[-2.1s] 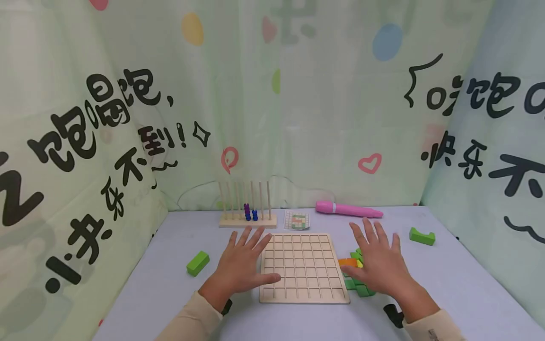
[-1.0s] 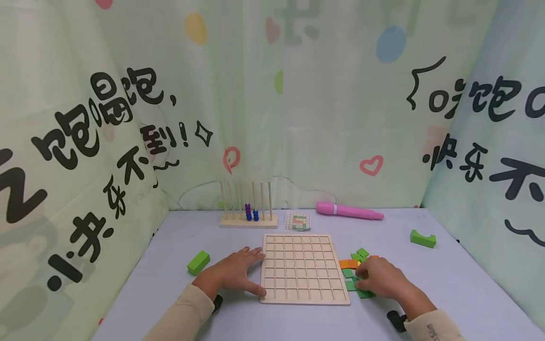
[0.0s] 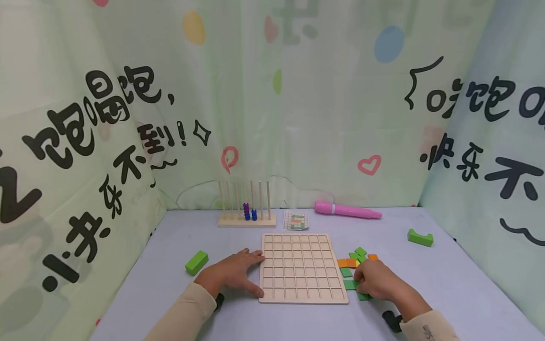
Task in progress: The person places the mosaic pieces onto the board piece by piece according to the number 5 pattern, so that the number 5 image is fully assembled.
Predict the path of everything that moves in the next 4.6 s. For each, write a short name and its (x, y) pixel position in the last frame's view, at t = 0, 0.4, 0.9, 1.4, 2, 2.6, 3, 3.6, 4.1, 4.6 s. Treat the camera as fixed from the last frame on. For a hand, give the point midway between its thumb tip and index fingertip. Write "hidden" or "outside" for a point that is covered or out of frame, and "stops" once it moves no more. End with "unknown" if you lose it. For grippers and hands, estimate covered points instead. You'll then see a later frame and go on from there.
dark green rounded mosaic tile: hidden hidden (356, 276) (329, 257) (305, 249) (288, 246) stops
right hand: (360, 282) (362, 281) (362, 274) (336, 255) (310, 244) (294, 241) (293, 243) (298, 241) (331, 247) (345, 260)

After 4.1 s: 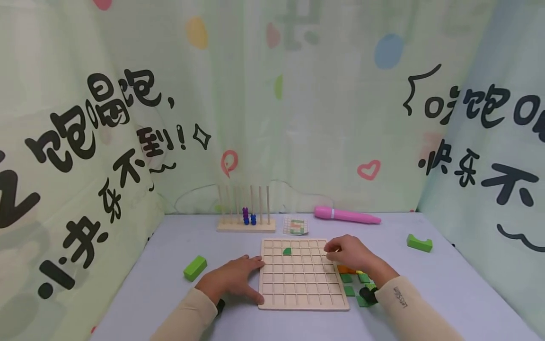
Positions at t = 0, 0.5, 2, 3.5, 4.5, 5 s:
orange square mosaic tile: (342, 270) (342, 270) (327, 256) (287, 260) stops
right hand: (331, 252) (345, 264) (333, 253) (295, 255) (306, 255) (330, 252)

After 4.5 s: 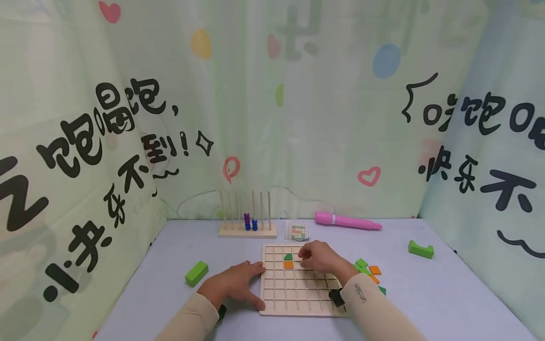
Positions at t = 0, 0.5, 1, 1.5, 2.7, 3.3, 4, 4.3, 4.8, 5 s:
orange square mosaic tile: (353, 277) (353, 277) (353, 277) hidden (331, 267) (297, 268) (289, 272) stops
right hand: (307, 260) (331, 257) (353, 267) (354, 273) (337, 265) (305, 266) (297, 269) (296, 269) (301, 267) (310, 265)

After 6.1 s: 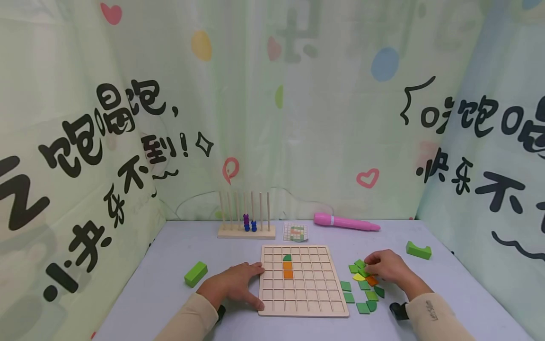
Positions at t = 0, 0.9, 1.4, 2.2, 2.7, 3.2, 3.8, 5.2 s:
orange square mosaic tile: hidden (373, 272) (373, 269) (327, 268) (304, 270) (298, 272) stops
right hand: (369, 263) (376, 268) (375, 265) (333, 265) (311, 267) (305, 269) (304, 269) (365, 272)

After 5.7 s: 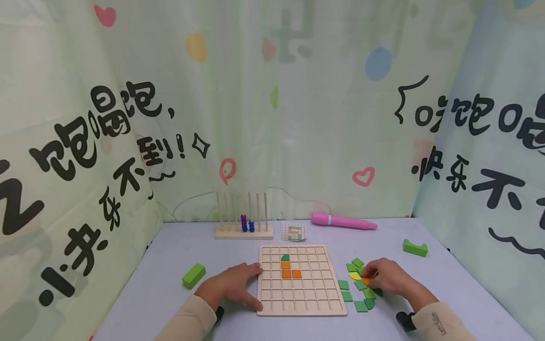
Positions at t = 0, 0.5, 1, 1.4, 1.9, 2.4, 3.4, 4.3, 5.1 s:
orange square mosaic tile: (366, 280) (364, 280) (362, 277) (351, 271) (329, 270) (310, 272) stops
right hand: (370, 277) (368, 278) (367, 273) (357, 266) (335, 267) (317, 268) (313, 268) (344, 259) (363, 257)

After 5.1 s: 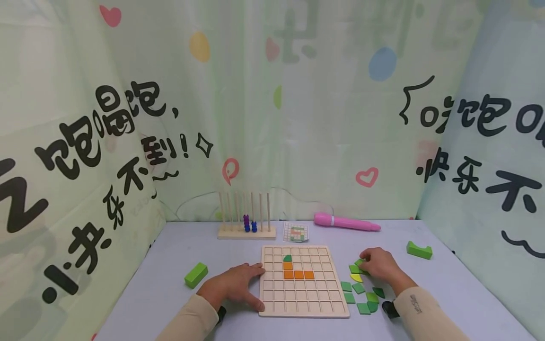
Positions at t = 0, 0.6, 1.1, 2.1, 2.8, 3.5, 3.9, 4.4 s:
light green square mosaic tile: hidden (361, 270) (356, 264) (307, 257) (296, 258) stops
right hand: (366, 259) (366, 263) (359, 258) (313, 253) (303, 253) (314, 253) (342, 254) (373, 256)

